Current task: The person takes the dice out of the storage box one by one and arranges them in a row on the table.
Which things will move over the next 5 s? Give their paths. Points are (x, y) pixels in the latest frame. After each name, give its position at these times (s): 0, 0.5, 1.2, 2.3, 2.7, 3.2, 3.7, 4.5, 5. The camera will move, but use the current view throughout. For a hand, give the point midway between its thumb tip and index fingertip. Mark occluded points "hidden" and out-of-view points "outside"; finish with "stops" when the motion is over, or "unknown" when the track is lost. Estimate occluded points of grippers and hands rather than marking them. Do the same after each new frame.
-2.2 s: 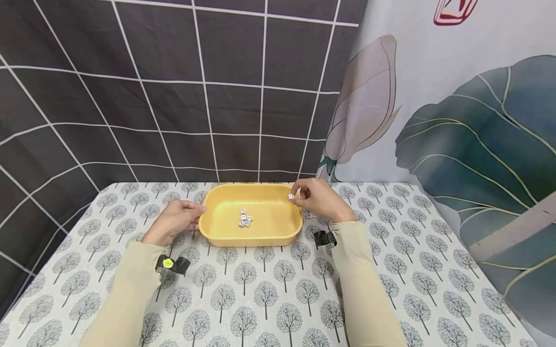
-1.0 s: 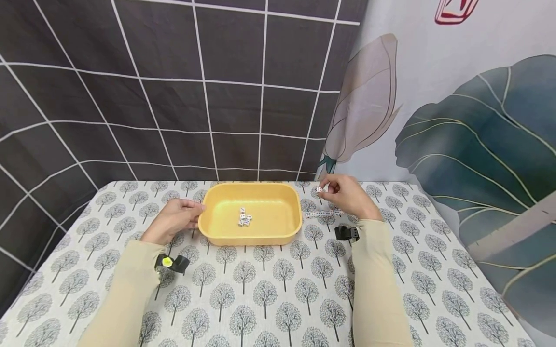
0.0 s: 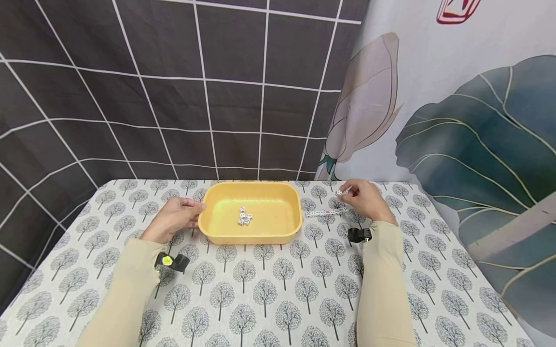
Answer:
white die: (340, 193) (350, 200) (351, 208) stops
right hand: (344, 197) (354, 204) (356, 211) (355, 210) (351, 200) (337, 189) (318, 186) (283, 194) (265, 207)

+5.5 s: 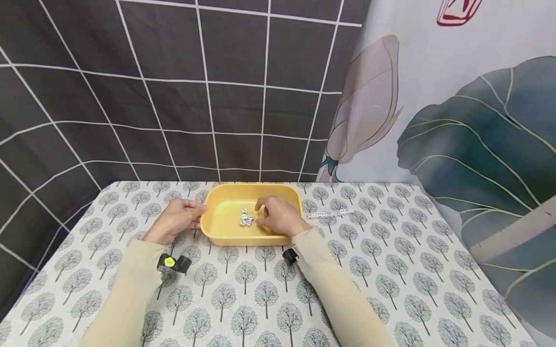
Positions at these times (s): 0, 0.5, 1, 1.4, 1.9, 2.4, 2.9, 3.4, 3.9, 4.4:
white die: (251, 219) (251, 219) (252, 219) (253, 217) (261, 211) (268, 204) (278, 200) (288, 196) (301, 191) (313, 188)
right hand: (258, 217) (254, 221) (256, 222) (257, 221) (262, 215) (272, 208) (282, 204) (292, 201) (306, 195) (318, 192)

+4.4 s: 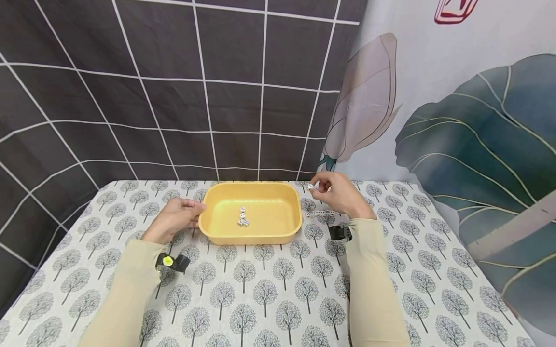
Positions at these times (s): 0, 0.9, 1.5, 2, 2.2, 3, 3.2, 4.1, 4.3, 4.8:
white die: (311, 187) (334, 184) (348, 190) (356, 196) (357, 199) (355, 206) stops
right hand: (316, 191) (339, 189) (352, 192) (360, 198) (361, 202) (361, 208) (360, 209) (357, 203) (353, 198) (341, 192)

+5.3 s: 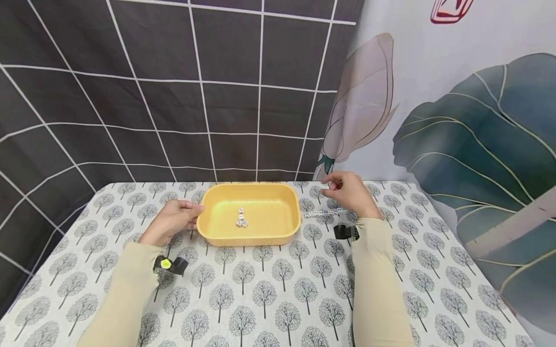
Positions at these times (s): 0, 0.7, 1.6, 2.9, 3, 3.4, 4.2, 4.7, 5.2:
white die: (245, 225) (245, 225) (245, 225) (245, 225) (245, 225) (245, 223) (250, 217) (257, 208) (271, 201)
right hand: (326, 188) (308, 184) (278, 189) (250, 225) (248, 226) (248, 227) (252, 221) (260, 212) (274, 204)

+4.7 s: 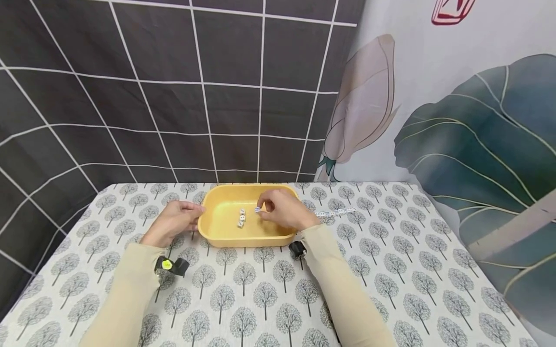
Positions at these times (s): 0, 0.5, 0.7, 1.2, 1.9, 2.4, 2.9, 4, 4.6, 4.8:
white die: (258, 209) (272, 202) (274, 199) (284, 195) (296, 189) (308, 186) (321, 184) (346, 185) (355, 190) (359, 195)
right hand: (261, 213) (275, 205) (278, 204) (289, 199) (301, 193) (313, 190) (325, 188) (351, 188) (360, 193) (364, 196)

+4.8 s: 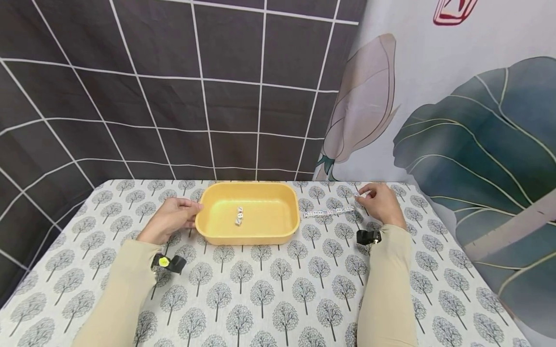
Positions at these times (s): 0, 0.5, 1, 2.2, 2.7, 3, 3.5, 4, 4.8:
white die: (357, 195) (359, 202) (357, 206) stops
right hand: (362, 196) (363, 205) (363, 210) (363, 208) (353, 197) (346, 193) (331, 188) (314, 186) (281, 194)

